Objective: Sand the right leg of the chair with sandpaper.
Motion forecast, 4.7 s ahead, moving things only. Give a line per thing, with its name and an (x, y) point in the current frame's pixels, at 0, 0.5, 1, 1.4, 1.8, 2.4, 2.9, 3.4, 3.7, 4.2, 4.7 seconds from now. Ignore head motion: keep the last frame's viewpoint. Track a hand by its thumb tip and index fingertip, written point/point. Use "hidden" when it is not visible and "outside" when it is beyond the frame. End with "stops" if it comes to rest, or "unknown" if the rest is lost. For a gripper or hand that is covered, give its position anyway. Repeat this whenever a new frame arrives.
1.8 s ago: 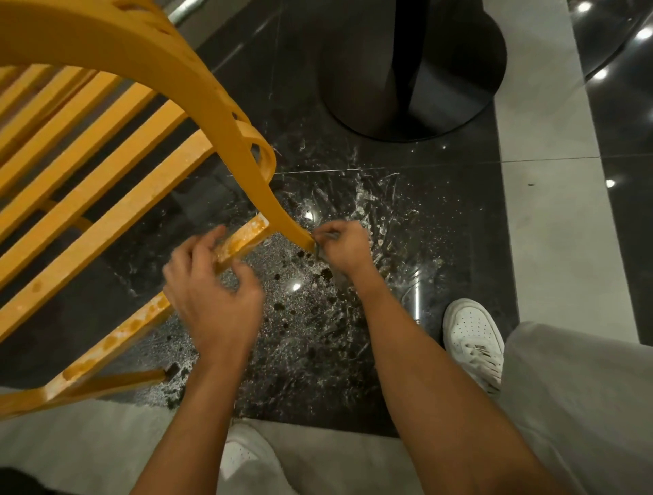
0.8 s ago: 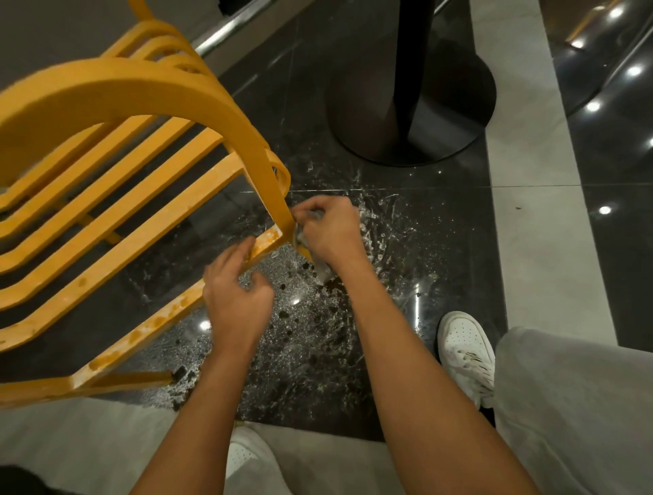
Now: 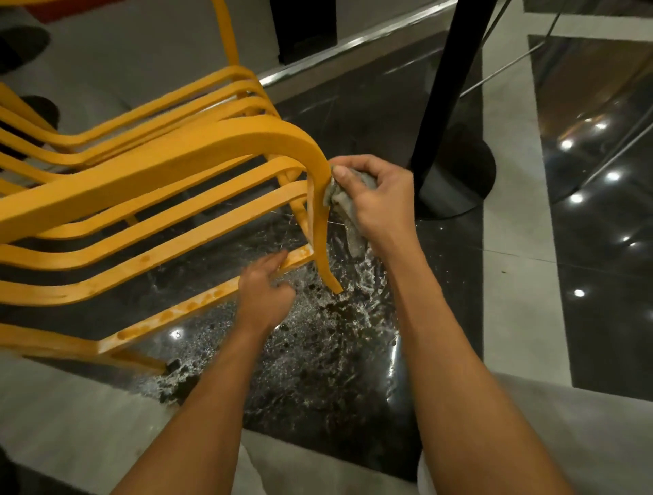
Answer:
grey piece of sandpaper: (347, 204) (341, 183) (343, 240) (346, 276) (287, 308) (285, 273) (295, 262) (309, 204) (307, 198) (305, 189) (284, 222)
left hand: (284, 290)/(286, 251) (279, 292)/(285, 249) (237, 296)/(247, 266) (263, 280)/(269, 267) (260, 280)/(261, 276) (262, 248)/(269, 252) (269, 231)/(272, 231) (310, 194)/(298, 181) (302, 185)/(296, 173) (295, 174)/(291, 162) (279, 208)/(280, 206)
right hand: (339, 172)/(334, 169) (332, 155)/(328, 147) (338, 200)/(334, 200) (322, 244)/(320, 237) (291, 262)/(278, 255) (265, 259)/(270, 242) (315, 231)/(313, 221) (335, 166)/(320, 166) (336, 164)/(323, 165) stops

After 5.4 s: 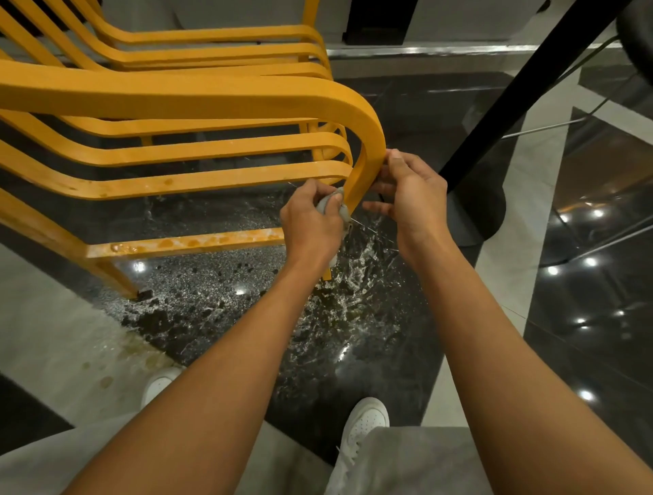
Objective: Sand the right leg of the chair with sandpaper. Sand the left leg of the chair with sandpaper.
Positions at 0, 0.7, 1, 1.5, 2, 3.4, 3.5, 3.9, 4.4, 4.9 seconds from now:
grey piece of sandpaper: (335, 206) (316, 233) (320, 222) (328, 242) (327, 240) (340, 227) (337, 235) (321, 282) (295, 279) (314, 283)
left hand: (337, 191)/(335, 196) (315, 224)/(315, 228) (322, 215)/(322, 217) (323, 221)/(327, 221) (325, 214)/(326, 214) (336, 197)/(337, 196) (332, 210)/(334, 212) (310, 238)/(309, 244) (266, 249)/(271, 243) (291, 258)/(285, 258)
right hand: (395, 154)/(375, 154) (397, 154)/(374, 157) (395, 151)/(373, 157) (395, 149)/(376, 156) (396, 147)/(375, 154) (399, 146)/(374, 155) (399, 146)/(375, 154) (366, 228)/(356, 233) (308, 269)/(298, 276) (338, 272)/(322, 270)

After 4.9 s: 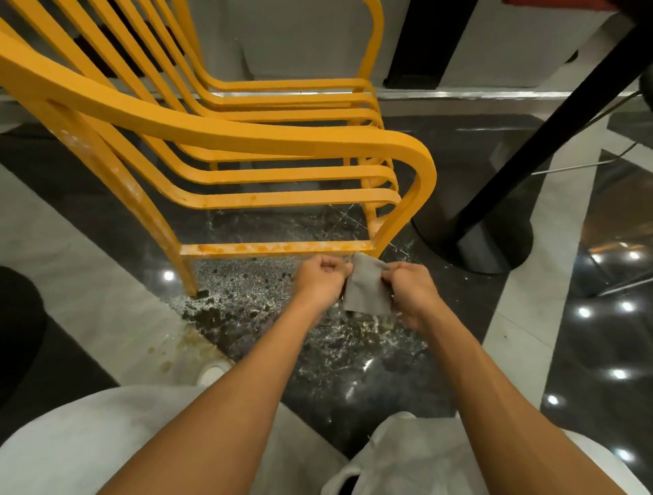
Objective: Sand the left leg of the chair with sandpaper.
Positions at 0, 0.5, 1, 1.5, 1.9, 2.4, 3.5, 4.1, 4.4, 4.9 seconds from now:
grey piece of sandpaper: (367, 286) (372, 274) (388, 272) (368, 277) (371, 244) hidden (366, 296) (354, 282) (360, 289) (355, 280)
left hand: (349, 264)/(344, 264) (364, 253)/(362, 256) (382, 257)/(383, 257) (355, 256)/(357, 254) (371, 238)/(370, 233) (372, 244)/(370, 244) (363, 258)/(366, 260) (334, 259)/(339, 243) (351, 259)/(350, 270) (349, 257)/(354, 264)
right hand: (388, 278)/(374, 276) (376, 268)/(374, 264) (392, 269)/(383, 261) (381, 276)/(366, 269) (388, 277)/(377, 275) (385, 278)/(376, 275) (384, 285)/(380, 290) (366, 269)/(356, 270) (372, 263)/(381, 257) (358, 265)/(358, 265)

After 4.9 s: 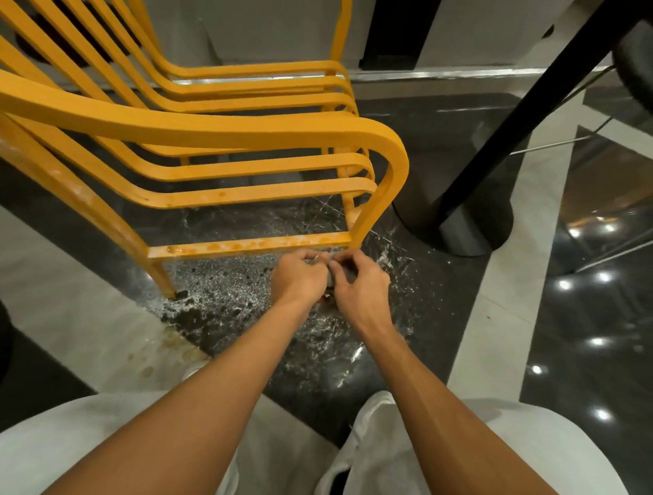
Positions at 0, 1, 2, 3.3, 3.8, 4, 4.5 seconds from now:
grey piece of sandpaper: (332, 276) (345, 238) (331, 237) (325, 234) (323, 236) (328, 235) (312, 236)
left hand: (324, 252)/(330, 260) (298, 243)/(296, 229) (287, 247)/(284, 230) (274, 251)/(271, 232) (270, 255)/(267, 230) (267, 257)/(265, 231) (264, 253)/(266, 231)
right hand: (334, 261)/(334, 260) (333, 236)/(341, 234) (323, 244)/(324, 237) (313, 240)/(313, 237) (316, 238)/(315, 237) (320, 238)/(319, 237) (303, 241)/(305, 239)

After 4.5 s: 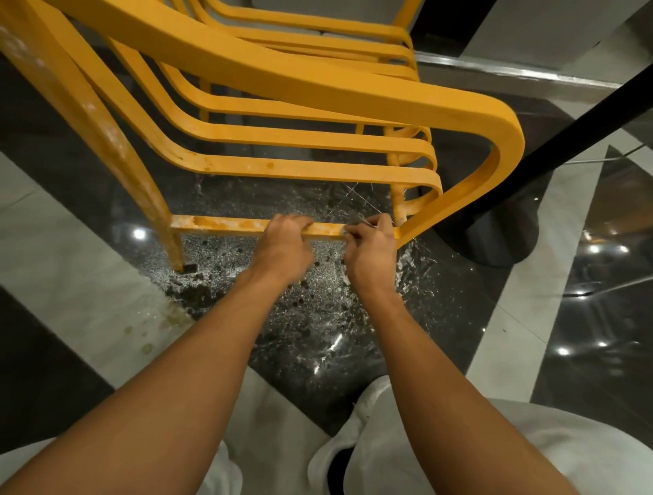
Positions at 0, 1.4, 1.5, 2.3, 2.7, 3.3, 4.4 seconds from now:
grey piece of sandpaper: (359, 228) (355, 225) (338, 228) (350, 230) (344, 227) (336, 228) (315, 222)
left hand: (306, 239)/(309, 214) (281, 245)/(283, 210) (284, 246)/(283, 211) (284, 246)/(280, 207) (279, 246)/(278, 209) (269, 246)/(268, 211) (268, 245)/(267, 210)
right hand: (348, 231)/(349, 229) (353, 224)/(349, 223) (335, 229)/(332, 227) (346, 229)/(344, 228) (346, 226)/(343, 224) (333, 225)/(330, 224) (315, 222)/(311, 223)

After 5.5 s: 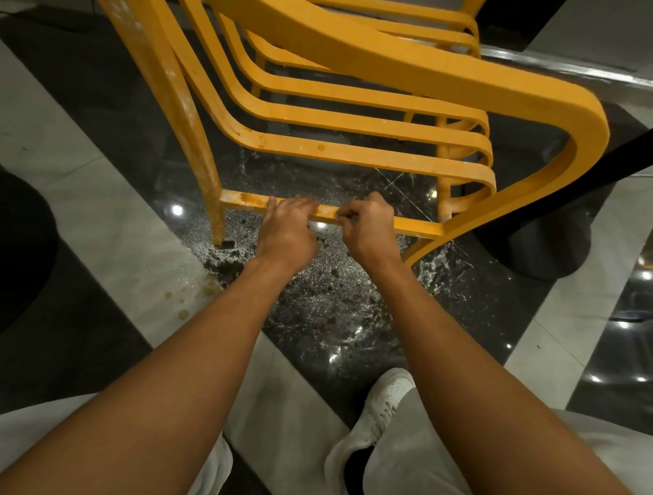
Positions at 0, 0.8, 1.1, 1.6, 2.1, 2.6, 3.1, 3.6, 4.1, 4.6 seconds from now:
grey piece of sandpaper: (348, 216) (351, 212) (350, 212) (330, 209) (327, 211) (335, 211) (335, 210) (330, 209) (312, 205) (305, 212)
left hand: (307, 227)/(312, 192) (293, 220)/(293, 186) (285, 227)/(286, 185) (284, 228)/(285, 187) (285, 226)/(284, 186) (283, 227)/(284, 187) (283, 225)/(284, 186) (280, 225)/(285, 186) (266, 235)/(261, 185) (260, 230)/(258, 185)
right hand: (344, 217)/(341, 215) (348, 209)/(342, 212) (345, 212)/(339, 214) (327, 209)/(322, 209) (325, 210)/(322, 208) (332, 209)/(331, 209) (333, 208)/(332, 209) (329, 208)/(328, 209) (314, 203)/(310, 203) (303, 212)/(301, 212)

